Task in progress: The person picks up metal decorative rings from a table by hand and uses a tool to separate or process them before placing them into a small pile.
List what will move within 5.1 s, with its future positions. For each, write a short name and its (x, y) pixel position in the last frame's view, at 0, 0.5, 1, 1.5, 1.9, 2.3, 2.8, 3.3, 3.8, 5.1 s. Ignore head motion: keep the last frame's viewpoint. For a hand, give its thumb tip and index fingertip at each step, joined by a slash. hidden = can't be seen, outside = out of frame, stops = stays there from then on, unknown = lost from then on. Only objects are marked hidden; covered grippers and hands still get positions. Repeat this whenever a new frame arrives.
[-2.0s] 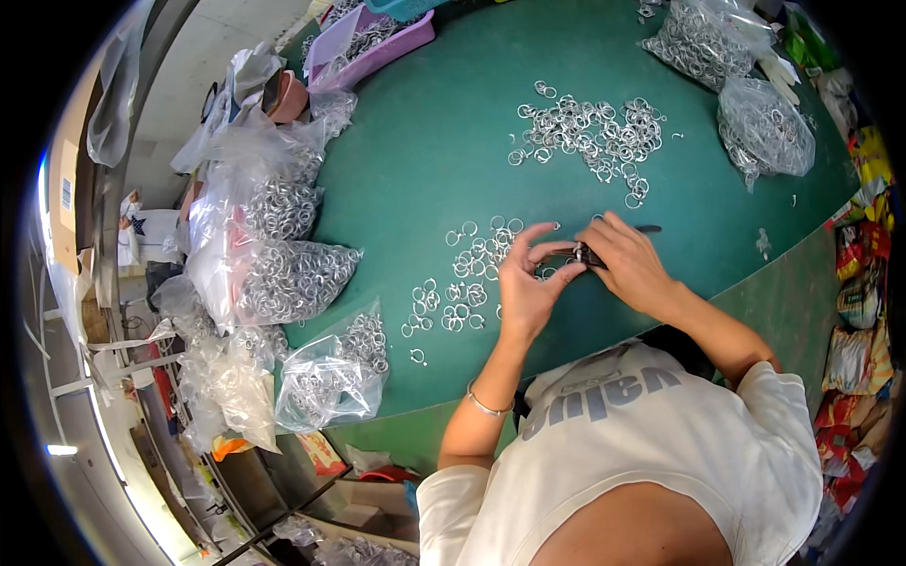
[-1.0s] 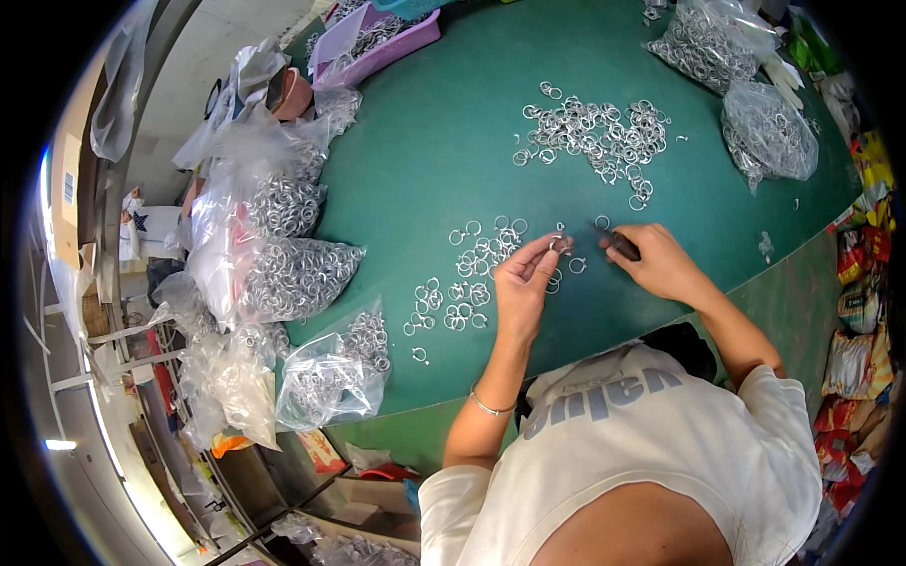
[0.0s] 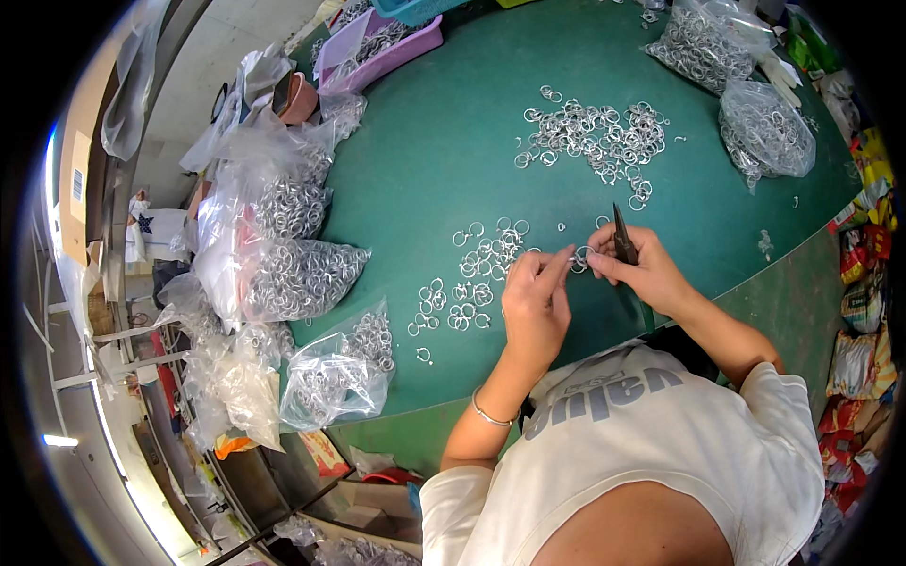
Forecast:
green-handled needle-nose pliers: (626, 249) (620, 271) (608, 252) (653, 192) (657, 194) (688, 181) (651, 187) (637, 216) (642, 221) (616, 252)
linked silver metal rings: hidden hidden hidden (639, 199) (636, 208) (653, 198) (633, 198) (599, 226) (599, 221) (574, 226)
silver metal ring with eyelet: hidden hidden hidden hidden hidden (603, 221) (578, 222) hidden hidden hidden
left hand: (559, 269)/(570, 248) (569, 263)/(574, 253) (532, 258)/(531, 248) (535, 181)/(522, 156) (597, 196)/(594, 173) (604, 228)/(605, 206) (575, 221)/(578, 210) (593, 235)/(581, 213) (604, 239)/(592, 218) (573, 240)/(569, 228)
right hand: (591, 258)/(592, 257) (594, 260)/(598, 254) (591, 253)/(594, 249) (646, 194)/(655, 188) (648, 201)/(654, 192) (660, 179)/(663, 185) (632, 190)/(640, 191) (606, 220)/(610, 223) (606, 220)/(606, 224) (598, 260)/(613, 249)

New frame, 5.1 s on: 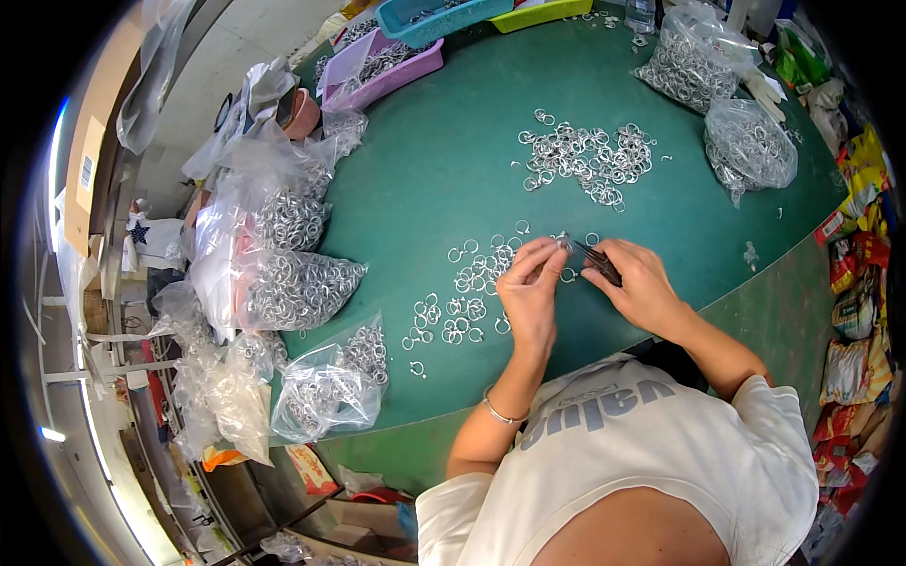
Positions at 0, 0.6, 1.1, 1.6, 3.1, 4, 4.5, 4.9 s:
green-handled needle-nose pliers: (604, 266) (594, 266) (593, 264) (594, 274) (614, 276) (602, 246) (630, 195) (628, 201)
linked silver metal rings: (565, 242) (566, 258) (575, 262) (577, 270) (584, 267) (575, 270) hidden hidden
linked silver metal rings: hidden hidden hidden hidden hidden hidden (604, 197) (601, 225)
left hand: (563, 255)/(560, 243) (561, 265)/(556, 261) (579, 270)/(569, 256) (581, 279)/(573, 257) (566, 276)/(568, 272) (513, 276)/(514, 268) (599, 212)/(593, 176) (594, 219)/(592, 208)
right hand: (587, 273)/(602, 263) (584, 277)/(595, 261) (588, 278)/(591, 252) (597, 282)/(605, 268) (596, 274)/(594, 260) (600, 252)/(606, 251) (612, 209)/(619, 196) (608, 217)/(605, 210)

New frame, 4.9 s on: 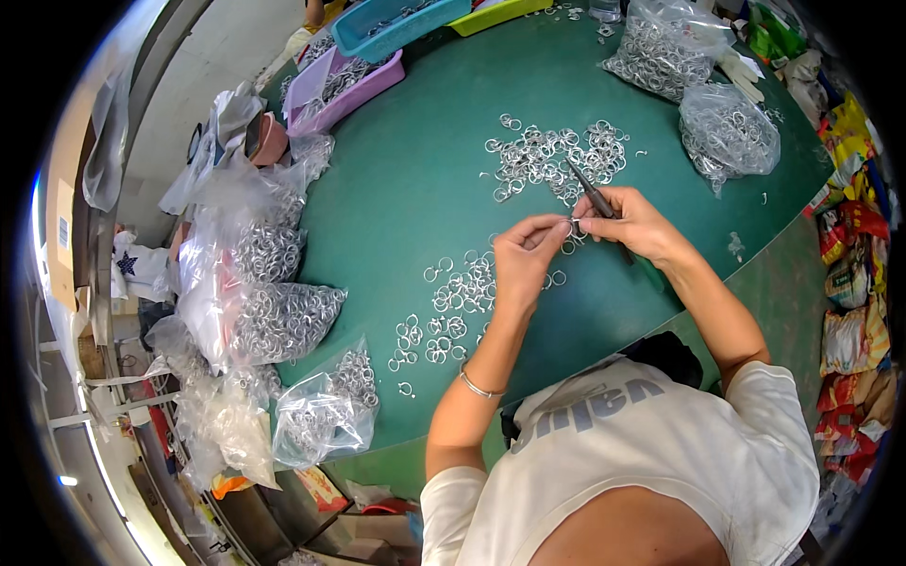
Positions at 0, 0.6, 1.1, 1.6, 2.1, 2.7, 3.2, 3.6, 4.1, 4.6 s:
green-handled needle-nose pliers: (602, 205) (603, 221) (583, 257) (584, 261) (582, 265) (580, 271) (576, 270) (601, 254) (596, 253) (599, 243)
linked silver metal rings: (575, 233) (564, 240) (537, 243) (536, 252) (543, 260) (572, 271) (569, 272) (537, 262) (557, 267) (560, 265)
left hand: (567, 228)/(565, 216) (554, 253)/(551, 240) (536, 257)/(531, 248) (539, 268)/(531, 261) (547, 277)/(534, 249) (570, 285)/(565, 259) (567, 284)/(561, 261) (531, 262)/(540, 252) (542, 271)/(544, 258) (542, 273)/(547, 268)
right hand: (581, 225)/(578, 217) (570, 231)/(570, 221) (576, 268)/(586, 255) (572, 274)/(575, 240) (572, 278)/(563, 243) (577, 276)/(574, 253) (576, 272)/(574, 252) (589, 265)/(588, 247) (567, 259)/(561, 255) (570, 253)/(560, 251)

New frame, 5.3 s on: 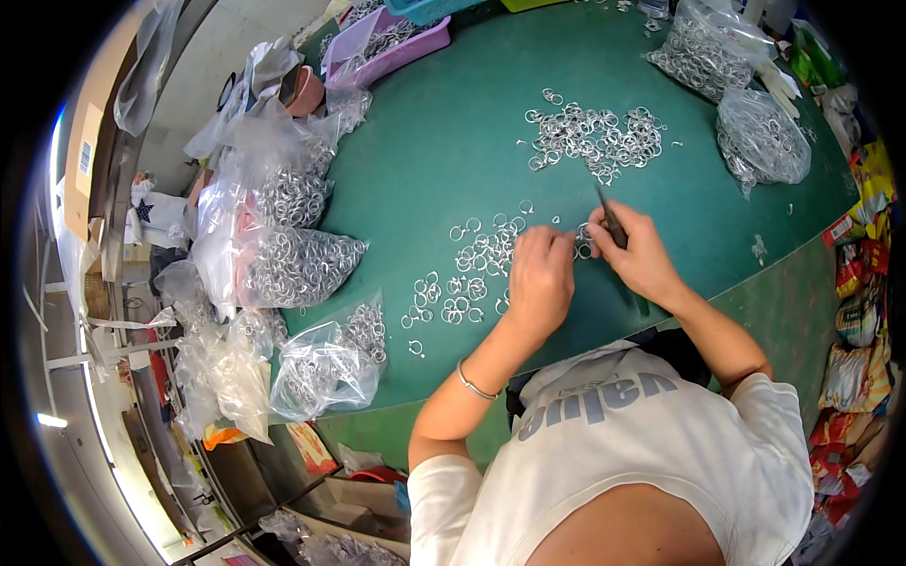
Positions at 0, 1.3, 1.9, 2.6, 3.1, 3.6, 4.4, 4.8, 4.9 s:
green-handled needle-nose pliers: (616, 229) (612, 227) (607, 226) (597, 216) (600, 222) (605, 215) (609, 216) stops
linked silver metal rings: (585, 242) (581, 252) (569, 241) (564, 232) (569, 244) (577, 245) (576, 241) (581, 244) (570, 237)
left hand: (563, 245)/(571, 235) (562, 256)/(568, 250) (546, 240)/(556, 245) (545, 240)/(543, 244) (552, 250)/(556, 248) (525, 240)/(527, 238) (566, 241)/(564, 224) (571, 248)/(573, 239) (565, 240)/(566, 232)
right hand: (590, 227)/(597, 231) (588, 238)/(592, 245) (580, 224)/(580, 222) (568, 224)/(570, 225) (572, 228)/(575, 231) (579, 227)/(584, 230) (575, 230)/(577, 226) (579, 231)/(585, 220) (582, 227)/(587, 220)

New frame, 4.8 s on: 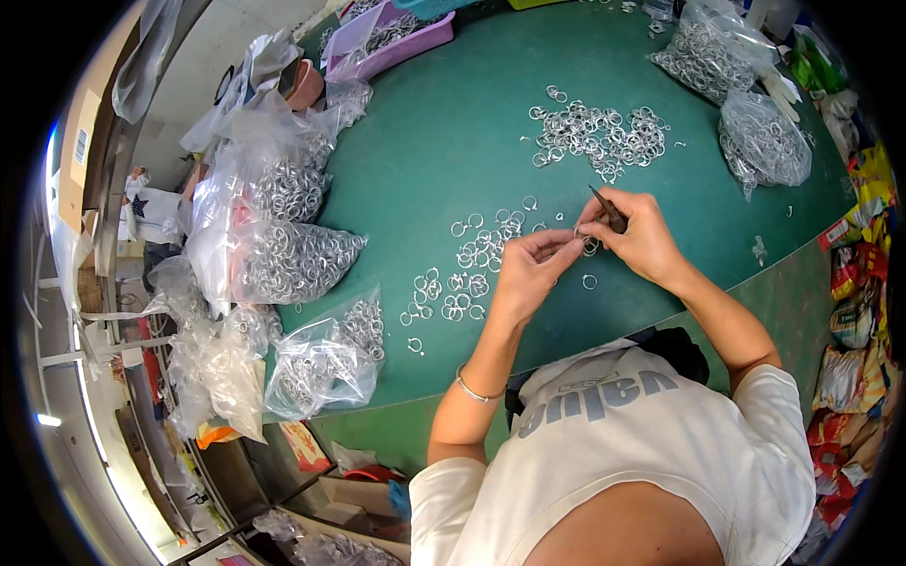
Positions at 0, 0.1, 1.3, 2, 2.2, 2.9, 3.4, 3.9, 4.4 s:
green-handled needle-nose pliers: (616, 219) (616, 218) (595, 253) (603, 235) (609, 231) (622, 246) (605, 223) (638, 156) (629, 126)
left hand: (575, 246)/(577, 237) (570, 237)/(570, 229) (587, 263)/(585, 239) (570, 237)/(579, 227) (563, 242)/(568, 230) (564, 250)/(569, 242) (525, 253)/(520, 236) (571, 171)/(569, 128) (537, 195)/(525, 165)
right hand: (583, 228)/(589, 218) (586, 225)/(591, 218) (596, 257)/(595, 242) (594, 233)/(577, 250) (593, 234)/(585, 242) (591, 242)/(597, 249) (599, 231)/(602, 228) (629, 169)/(631, 153) (621, 135)/(625, 125)

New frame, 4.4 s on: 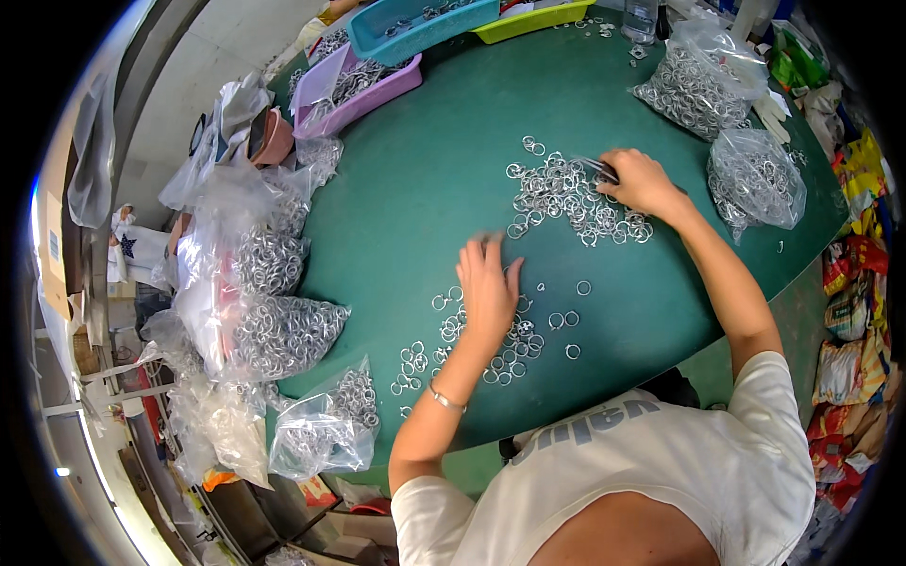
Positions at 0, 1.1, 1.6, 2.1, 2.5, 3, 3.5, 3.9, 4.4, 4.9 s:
green-handled needle-nose pliers: (609, 173) (638, 182) (626, 270) (618, 266) (624, 276) (610, 295) (597, 258) (586, 275) (596, 284) (585, 296)
linked silver metal rings: hidden (601, 198) (580, 266) (580, 290) (578, 293) (572, 302) (540, 293) (549, 295) (552, 296) (544, 301)
left hand: (516, 260)/(501, 231) (600, 223)/(589, 194) (559, 254)/(569, 255) (573, 288)/(574, 279) (565, 295)/(563, 286) (561, 295)/(564, 285) (531, 282)/(534, 272) (531, 292)/(533, 278) (547, 305)/(540, 288) (535, 301)/(540, 287)
right hand: (601, 184)/(604, 171) (607, 191)/(610, 190) (600, 280)/(602, 265) (585, 283)/(582, 277) (584, 284)/(589, 280) (600, 291)/(598, 286) (574, 266)/(577, 259) (552, 286)/(557, 290) (559, 295)/(559, 289) (577, 301)/(581, 289)

